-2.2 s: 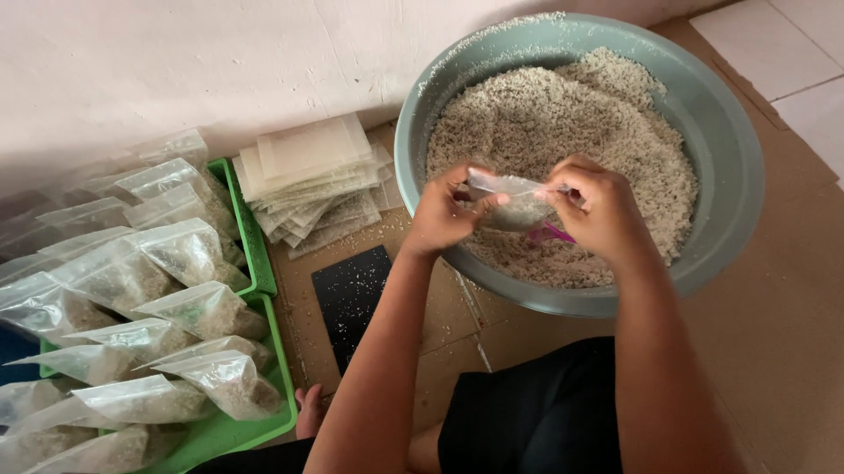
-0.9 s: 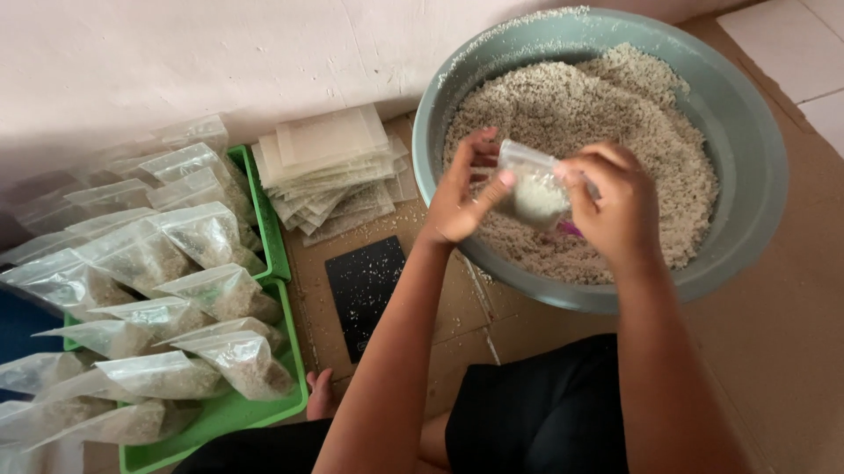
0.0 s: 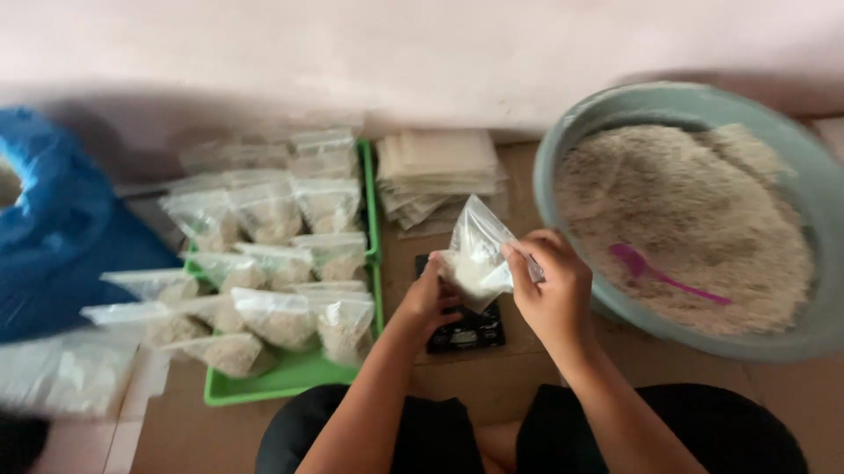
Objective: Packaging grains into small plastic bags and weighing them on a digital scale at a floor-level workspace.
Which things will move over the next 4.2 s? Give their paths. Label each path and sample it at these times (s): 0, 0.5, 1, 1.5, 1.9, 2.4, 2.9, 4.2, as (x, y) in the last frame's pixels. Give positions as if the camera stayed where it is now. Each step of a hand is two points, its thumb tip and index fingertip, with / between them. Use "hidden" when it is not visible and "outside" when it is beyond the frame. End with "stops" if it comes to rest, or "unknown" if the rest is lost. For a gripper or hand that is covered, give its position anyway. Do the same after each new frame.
clear zip bag of grains: (480, 258) (470, 281) (468, 274) (466, 276) (461, 285) (474, 291) (463, 292) (461, 284)
left hand: (439, 250)/(447, 273) (457, 259)/(467, 283) (445, 259)/(450, 289) (445, 272)/(449, 294) (442, 278)/(445, 280) (446, 292)/(444, 283) (430, 294)/(440, 296) (451, 301)/(440, 288)
right hand: (513, 246)/(512, 250) (486, 272)/(471, 275) (472, 273)/(459, 272) (466, 286)/(466, 277) (467, 265)/(467, 275) (477, 337)/(490, 288) (492, 292)/(474, 289) (479, 285)/(477, 270)

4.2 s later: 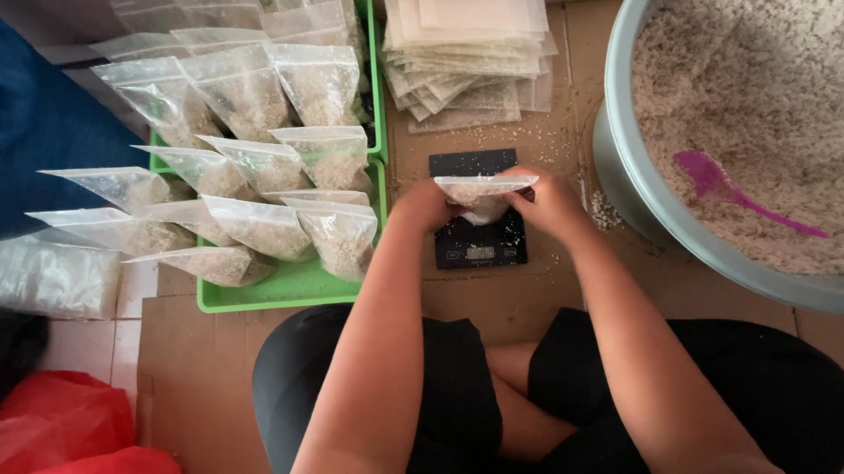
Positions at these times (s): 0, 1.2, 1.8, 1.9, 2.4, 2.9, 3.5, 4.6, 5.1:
clear zip bag of grains: (483, 196) (481, 192) (482, 193) (481, 192) (481, 192) (481, 192) (486, 191) (494, 180) (493, 180)
left hand: (467, 213)/(455, 196) (461, 212)/(456, 191) (448, 227)/(439, 197) (448, 226)/(434, 193) (450, 227)/(435, 192) (433, 221)/(421, 208) (492, 157)/(473, 195) (504, 167)/(494, 168) (500, 171)/(491, 171)
right hand: (504, 196)/(503, 178) (499, 198)/(512, 199) (511, 210)/(521, 174) (523, 212)/(522, 168) (540, 207)/(520, 161) (531, 178)/(524, 142) (520, 190)/(516, 190) (520, 185)/(517, 186) (510, 189)/(504, 187)

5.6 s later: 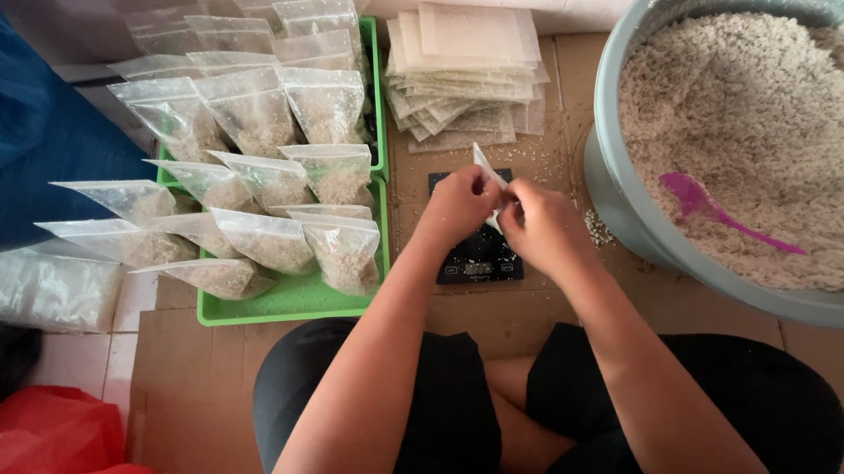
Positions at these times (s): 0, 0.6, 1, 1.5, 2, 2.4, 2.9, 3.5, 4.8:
clear zip bag of grains: (493, 192) (499, 199) (505, 200) (511, 199) (550, 208) (597, 224) (617, 223) (682, 186) (586, 179)
magenta plastic spoon: (721, 215) (721, 215) (721, 215) (721, 215) (721, 215) (717, 213) (729, 219) outside (787, 176)
left hand: (499, 188)/(491, 196) (499, 204)/(486, 210) (497, 205)/(486, 212) (494, 216)/(487, 187) (570, 240)/(544, 140) (610, 262)/(595, 170) (629, 254)/(623, 168) (699, 228)/(687, 134) (613, 224)/(588, 127)
right hand: (510, 209)/(507, 204) (509, 209)/(514, 215) (525, 204)/(532, 216) (538, 196)/(543, 204) (607, 199)/(599, 204) (727, 237)/(738, 215) (745, 224)/(732, 240) outside (803, 210)/(793, 200)

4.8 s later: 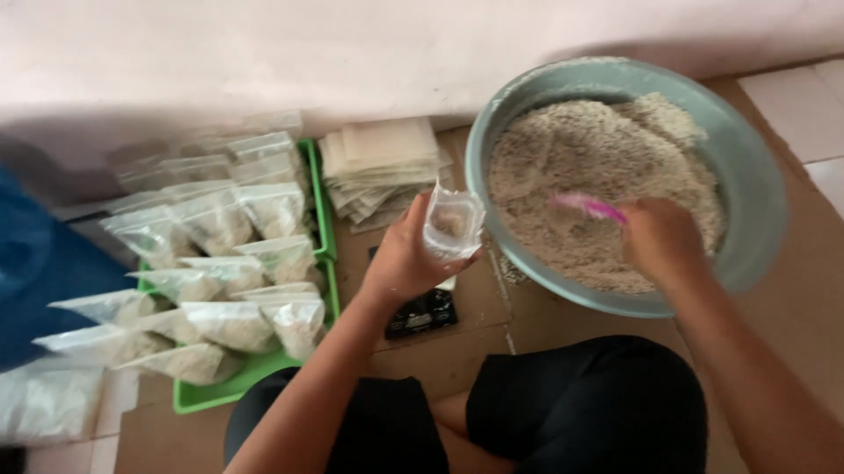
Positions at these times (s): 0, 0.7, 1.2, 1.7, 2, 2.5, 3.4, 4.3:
clear zip bag of grains: (451, 233) (403, 249) (403, 252) (405, 264) (407, 283) (410, 280) (408, 281) (415, 286)
magenta plastic spoon: (600, 208) (576, 245) stops
left hand: (475, 261)/(440, 199) (428, 262)/(383, 247) (408, 294)/(373, 236) (386, 280)/(376, 259) (387, 294)/(388, 271) (388, 296)/(386, 270) (388, 294)/(390, 283) (394, 304)/(391, 276)
right hand: (628, 229)/(622, 223) (462, 250)/(463, 250) (427, 282)/(430, 248) (437, 253)/(424, 249) (429, 274)/(422, 273) (442, 279)/(429, 265) (427, 270)/(425, 265) (427, 298)/(423, 272)

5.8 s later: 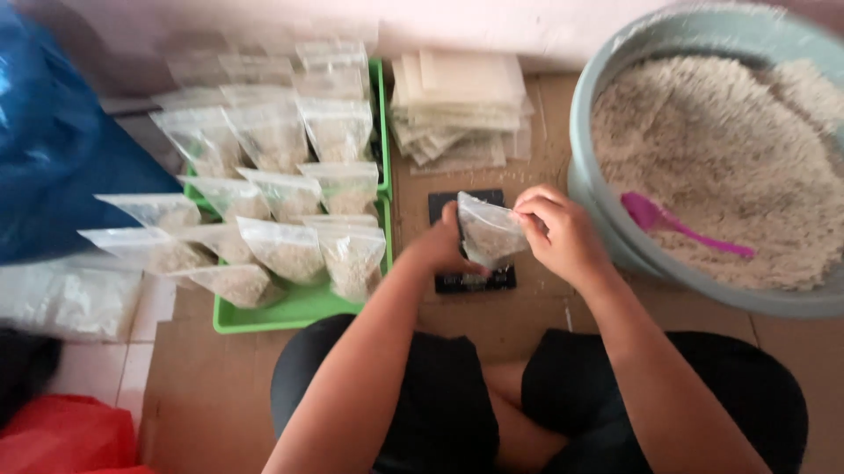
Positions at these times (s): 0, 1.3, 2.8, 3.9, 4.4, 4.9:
clear zip bag of grains: (488, 232) (641, 160) (615, 137) (706, 115) (694, 121) (672, 121)
left hand: (489, 273)/(455, 206) (645, 191)/(680, 129) (615, 138)/(667, 132) (672, 156)/(726, 58) (728, 129)/(652, 79) (692, 137)/(636, 86)
right hand: (520, 212)/(519, 218) (801, 170)/(787, 171) (755, 183)/(753, 178) (833, 159)/(768, 164) (706, 203)/(723, 158) (644, 219)/(674, 158)

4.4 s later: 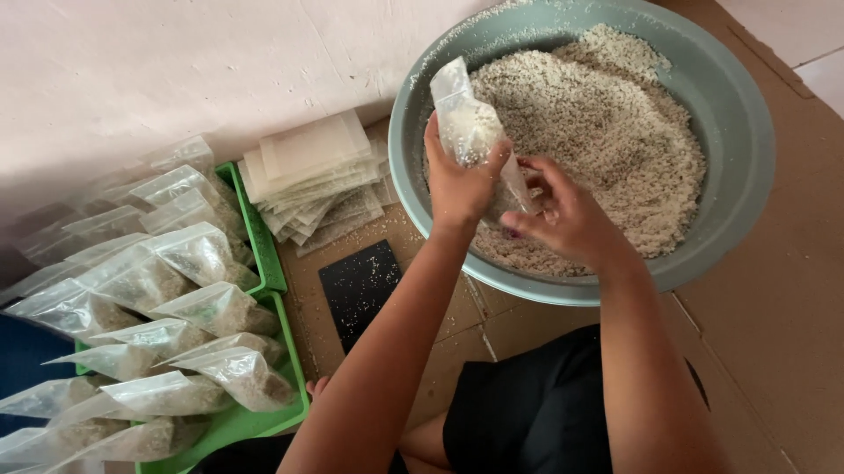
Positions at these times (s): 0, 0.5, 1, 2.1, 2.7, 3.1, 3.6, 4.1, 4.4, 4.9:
clear zip bag of grains: (479, 142) (429, 166) (355, 278) (357, 289) (360, 287) (360, 287) (338, 297) (348, 295) (352, 294) (358, 294)
left hand: (509, 141)/(436, 112) (411, 197)/(375, 150) (347, 298)/(313, 278) (353, 322)/(323, 281) (353, 344)/(322, 302) (355, 342)/(321, 296) (330, 326)/(267, 259) (333, 289)/(326, 281) (336, 288)/(328, 285) (334, 288)/(330, 291)
right hand: (505, 225)/(517, 169) (457, 260)/(463, 190) (345, 317)/(370, 307) (361, 322)/(376, 276) (414, 308)/(402, 255) (400, 305)/(391, 258) (364, 275)/(350, 238) (361, 283)/(353, 269) (362, 276)/(360, 271) (379, 273)/(375, 266)

